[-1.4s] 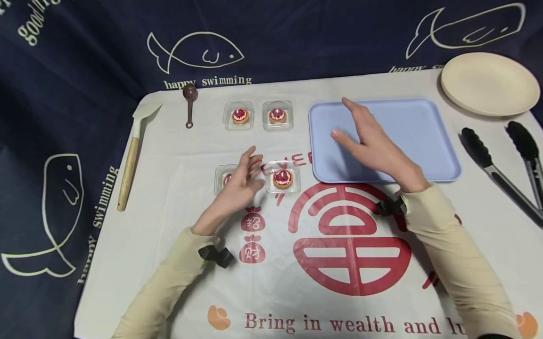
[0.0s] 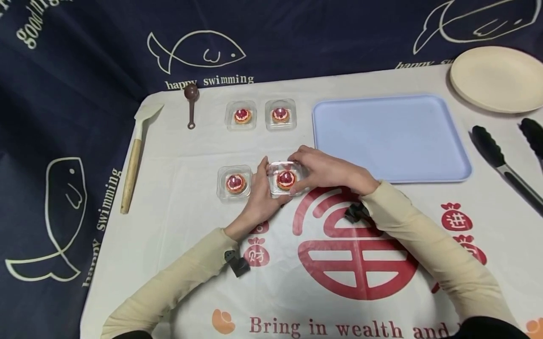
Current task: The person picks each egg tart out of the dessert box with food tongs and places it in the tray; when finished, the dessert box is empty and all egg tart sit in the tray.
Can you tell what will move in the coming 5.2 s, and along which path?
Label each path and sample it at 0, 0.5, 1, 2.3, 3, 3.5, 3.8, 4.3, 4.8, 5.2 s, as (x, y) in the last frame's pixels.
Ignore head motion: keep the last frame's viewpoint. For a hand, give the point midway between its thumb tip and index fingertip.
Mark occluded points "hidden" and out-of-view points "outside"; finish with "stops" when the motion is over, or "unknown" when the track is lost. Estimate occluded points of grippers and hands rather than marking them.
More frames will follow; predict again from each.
clear plastic dessert box lid: (286, 178) (286, 177) (286, 177) (288, 176) (289, 170) (287, 171) (286, 172) (288, 196) (292, 219) (292, 219)
left hand: (283, 176) (285, 176) (285, 175) (288, 175) (292, 172) (293, 171) (282, 161) (290, 195) (295, 221) (295, 221)
right hand: (295, 178) (296, 179) (295, 178) (297, 178) (296, 162) (299, 163) (298, 162) (298, 199) (300, 221) (300, 223)

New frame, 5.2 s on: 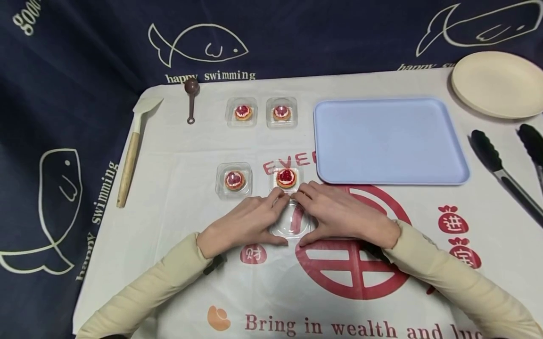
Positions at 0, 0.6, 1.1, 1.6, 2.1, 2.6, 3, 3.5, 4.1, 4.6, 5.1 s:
left hand: (294, 220) (295, 214) (246, 166) (235, 181) stops
right hand: (299, 222) (306, 200) (304, 170) (300, 163) (291, 162) (255, 171) (244, 183) stops

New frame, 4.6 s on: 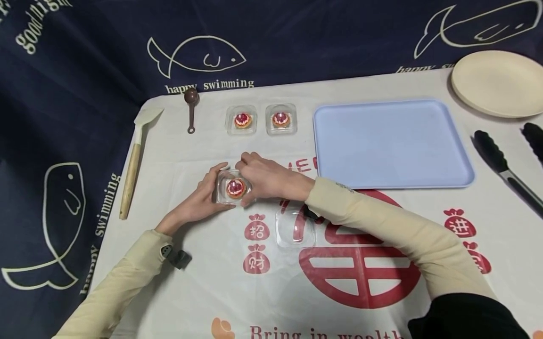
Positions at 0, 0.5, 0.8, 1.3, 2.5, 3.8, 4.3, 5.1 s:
clear plastic dessert box lid: (234, 187) (234, 187) (233, 187) (232, 181) (232, 173) (241, 234) stops
left hand: (236, 185) (235, 185) (233, 185) (233, 183) (227, 160) (242, 242) (243, 242) (257, 145)
right hand: (246, 191) (244, 191) (245, 190) (246, 183) (247, 167) (255, 240) (257, 240) (306, 126)

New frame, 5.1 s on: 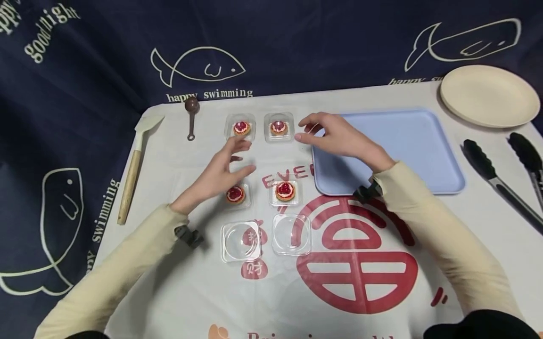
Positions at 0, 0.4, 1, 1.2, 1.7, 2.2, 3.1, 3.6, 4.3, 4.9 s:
clear plastic dessert box lid: (278, 126) (278, 126) (278, 126) (279, 125) (280, 126) (280, 126) (281, 124) (282, 122) (280, 121) (282, 139)
left hand: (255, 151) (267, 134) (273, 129) (274, 127) (278, 125) (278, 125) (282, 123) (283, 124) (286, 119) (282, 136)
right hand: (303, 133) (303, 119) (292, 121) (291, 123) (291, 124) (289, 125) (290, 124) (288, 121) (291, 119) (291, 138)

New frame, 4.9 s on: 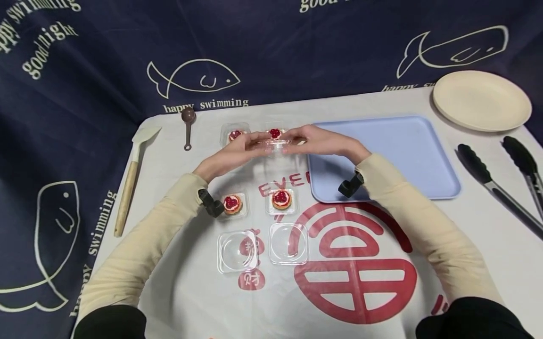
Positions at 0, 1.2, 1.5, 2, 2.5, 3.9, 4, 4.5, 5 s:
clear plastic dessert box lid: (276, 147) (280, 162) stops
left hand: (277, 144) (278, 161) (273, 154) (237, 129) (232, 135) (238, 137) stops
right hand: (285, 146) (291, 161) (292, 157) (294, 154) (290, 147) (245, 136) stops

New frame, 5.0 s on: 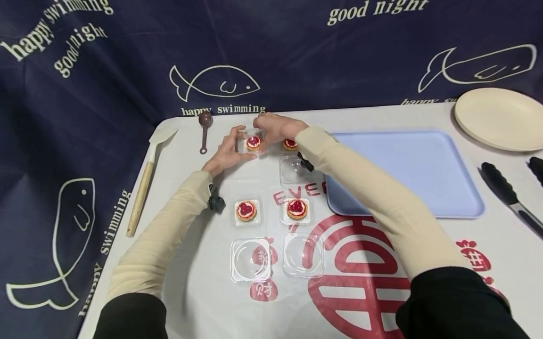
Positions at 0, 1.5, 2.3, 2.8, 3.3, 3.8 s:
clear plastic dessert box lid: (251, 141) (250, 137) (248, 129) (245, 142) (248, 159) (249, 171)
left hand: (255, 141) (254, 137) (249, 123) (246, 139) (246, 156) (248, 170)
right hand: (261, 141) (257, 135) (259, 121) (254, 133) (256, 153) (261, 168)

